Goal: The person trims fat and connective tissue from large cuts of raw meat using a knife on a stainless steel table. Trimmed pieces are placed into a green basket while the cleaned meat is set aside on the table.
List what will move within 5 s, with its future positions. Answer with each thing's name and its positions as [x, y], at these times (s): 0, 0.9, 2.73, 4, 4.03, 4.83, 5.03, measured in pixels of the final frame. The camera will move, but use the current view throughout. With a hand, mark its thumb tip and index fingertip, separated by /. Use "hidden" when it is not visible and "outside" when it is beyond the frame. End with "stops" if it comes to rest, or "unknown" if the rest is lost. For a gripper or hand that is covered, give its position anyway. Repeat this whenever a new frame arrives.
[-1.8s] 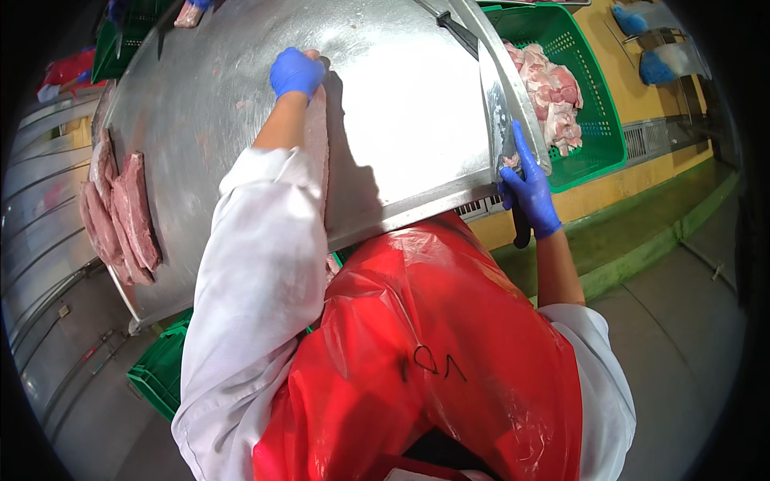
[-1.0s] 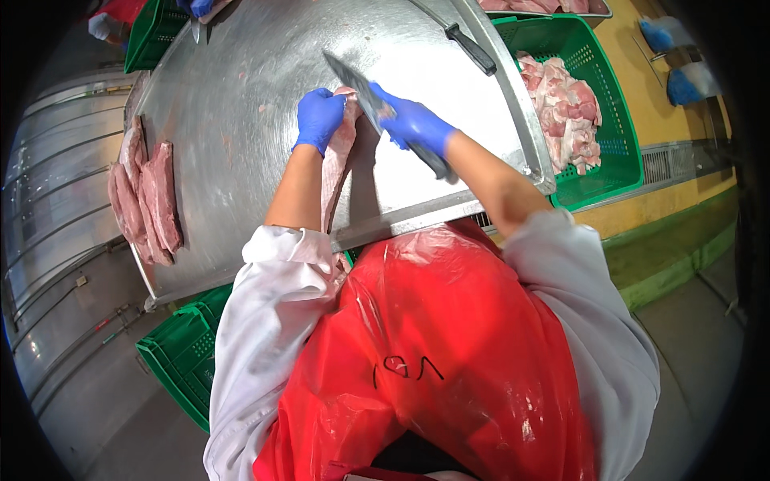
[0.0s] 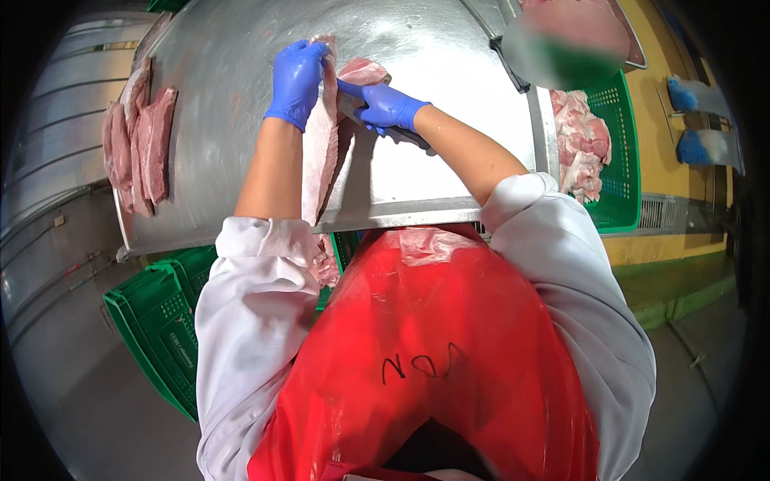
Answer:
large black-handled knife: [379, 120] [356, 184] [297, 253] [454, 151] [444, 129] [609, 109] [472, 87]
raw pork loin with white fat layer: [327, 138] [328, 145] [321, 135] [321, 135] [321, 135] [322, 126] [335, 124]
wide strip of trimmed fat: hidden hidden [397, 61] [416, 127] [416, 127] hidden hidden
left hand: [319, 49]/[323, 49] [309, 38]/[319, 42] [45, 106]/[58, 90] [274, 241]/[260, 232] [276, 253]/[260, 243] [365, 73]/[354, 74] [351, 73]/[346, 83]
right hand: [369, 118]/[345, 90] [351, 178]/[340, 138] [324, 260]/[294, 224] [459, 168]/[446, 124] [450, 154]/[445, 111] [593, 125]/[612, 98] [470, 99]/[485, 64]

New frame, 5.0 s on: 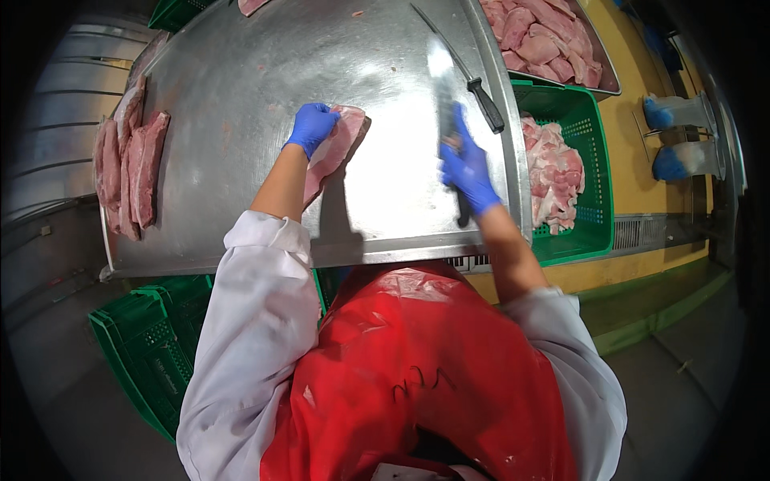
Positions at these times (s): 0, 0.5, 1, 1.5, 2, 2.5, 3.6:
large black-handled knife: [450, 130] [382, 153] [367, 141] [442, 160] [350, 129] [349, 186] [300, 182]
raw pork loin with white fat layer: [320, 162] [317, 161] [310, 174] [306, 175] [320, 171] [314, 167] [291, 179]
left hand: [337, 113]/[332, 123] [314, 103]/[310, 111] [259, 188]/[255, 188] [341, 143]/[325, 136] [336, 121]/[332, 131] [325, 101]/[321, 113] [278, 65]/[278, 71]
right hand: [448, 142]/[463, 106] [379, 160]/[386, 123] [366, 155]/[373, 122] [440, 181]/[453, 137] [352, 143]/[357, 109] [348, 190]/[344, 152] [295, 190]/[294, 151]

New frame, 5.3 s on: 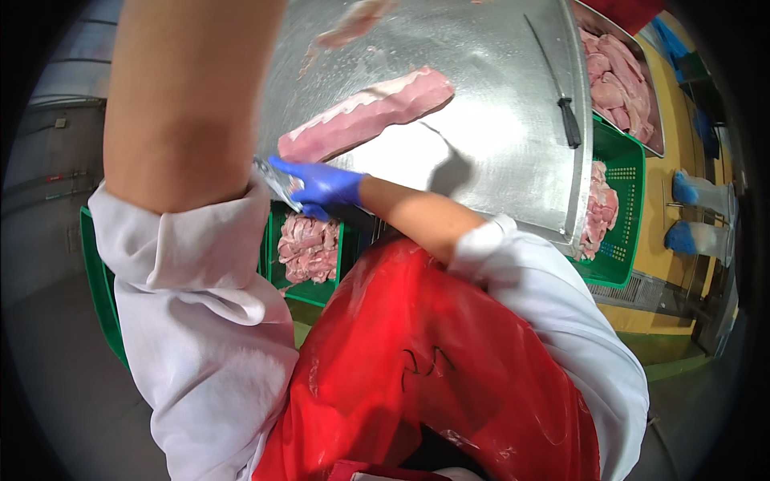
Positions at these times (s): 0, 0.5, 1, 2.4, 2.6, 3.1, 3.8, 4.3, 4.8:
large black-handled knife: [286, 190] [513, 195] [477, 190] [571, 57] [703, 114] [511, 112] [445, 125] [499, 193] [480, 120]
raw pork loin with white fat layer: [367, 115] [367, 115] [367, 115] [367, 114] [390, 109] [383, 118] [390, 116] [374, 123] [375, 123]
long thin strip of fat: hidden [479, 109] [492, 101] [522, 78] [644, 110] hidden hidden hidden hidden
right hand: [301, 195]/[280, 156] [522, 217]/[513, 179] [494, 203]/[474, 175] [556, 64]/[570, 48] [690, 121]/[708, 109] [509, 114]/[524, 92] [446, 133]/[443, 98] [512, 218]/[512, 177] [472, 131]/[489, 102]

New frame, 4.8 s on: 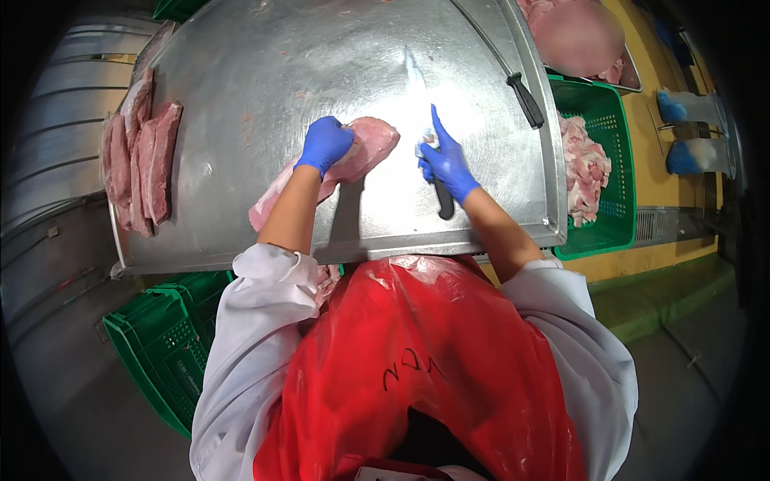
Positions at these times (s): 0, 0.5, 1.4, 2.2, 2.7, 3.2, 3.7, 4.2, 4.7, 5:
large black-handled knife: [427, 132] [393, 167] [345, 195] [311, 203] [295, 229] [288, 249] [385, 208] [367, 133] [332, 134] [352, 179]
raw pork loin with white fat layer: [328, 168] [329, 173] [321, 168] [306, 176] [277, 202] [280, 200] [280, 200] [316, 191] [324, 184] [316, 192]
thin strip of fat and sinew: hidden hidden [331, 108] [287, 142] [236, 195] hidden hidden hidden hidden hidden
left hand: [347, 131]/[337, 133] [346, 117]/[335, 121] [329, 85]/[323, 89] [301, 61]/[305, 69] [207, 93]/[206, 84] unknown
right hand: [422, 148]/[432, 108] [392, 171]/[379, 134] [345, 200]/[349, 159] [311, 208]/[312, 168] [296, 224]/[287, 187] [290, 252]/[277, 223] [378, 211]/[373, 171] [370, 137]/[361, 103] [337, 143]/[329, 111] [357, 185]/[342, 153]

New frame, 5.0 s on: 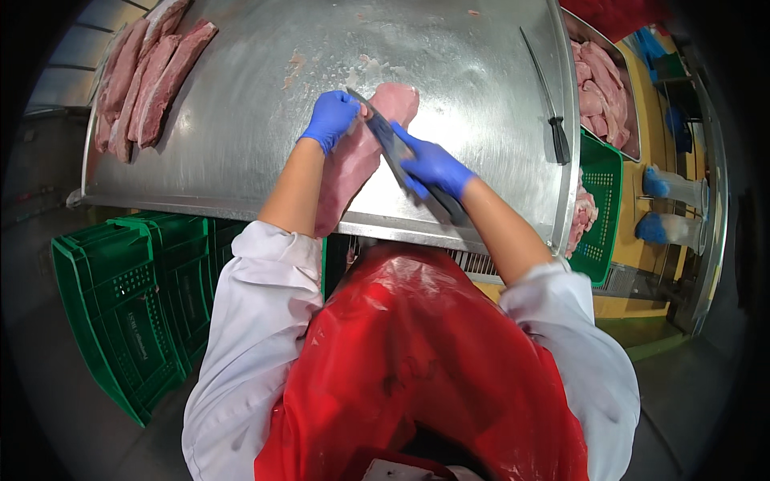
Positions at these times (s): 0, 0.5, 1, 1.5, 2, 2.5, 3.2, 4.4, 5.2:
large black-handled knife: [398, 154] [373, 131] [302, 203] [365, 129] [442, 225] [535, 238] [496, 175] [471, 203] [526, 187]
raw pork loin with white fat layer: [359, 154] [355, 159] [350, 152] [362, 159] [326, 169] [371, 113] hidden hidden hidden
thick raw pork loin: [172, 82] [172, 82] [172, 82] [172, 82] [172, 82] [172, 82] [172, 82] [226, 83] [368, 104]
left hand: [364, 108]/[362, 113] [367, 91]/[370, 94] [441, 173]/[439, 171] [323, 232]/[311, 208] [319, 169]/[322, 138] [403, 121]/[392, 97] [300, 81]/[279, 67] [224, 115]/[209, 89] [391, 111]/[347, 68]
right hand: [403, 161]/[395, 126] [376, 148]/[376, 113] [326, 215]/[308, 189] [380, 148]/[365, 114] [460, 245]/[451, 207] [529, 261]/[546, 231] [501, 206]/[509, 168] [472, 226]/[484, 196] [524, 210]/[541, 181]

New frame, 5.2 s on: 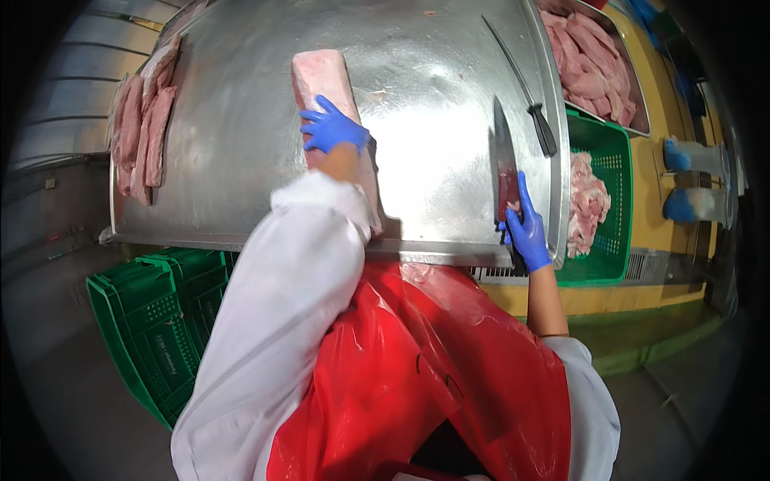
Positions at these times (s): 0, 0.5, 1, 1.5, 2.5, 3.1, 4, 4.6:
large black-handled knife: [508, 186] [521, 209] [463, 170] [352, 120] [363, 180] [375, 202] [352, 223] [354, 61]
thick raw pork loin: [336, 135] [287, 142] [258, 149] [321, 142] [354, 150] [343, 159] [325, 168] [363, 155]
left hand: [362, 135]/[311, 104] [275, 125]/[267, 116] [278, 157]/[239, 143] [268, 135]/[267, 128] [337, 178]/[337, 179] [324, 188]/[322, 189] [272, 242]/[269, 246] [256, 298]/[249, 300]
right hand: [510, 211]/[523, 177] [517, 230]/[536, 197] [464, 193]/[471, 169] [350, 133]/[352, 117] [373, 191]/[351, 162] [376, 205]/[348, 182] [360, 232]/[331, 213] [347, 62]/[346, 49]

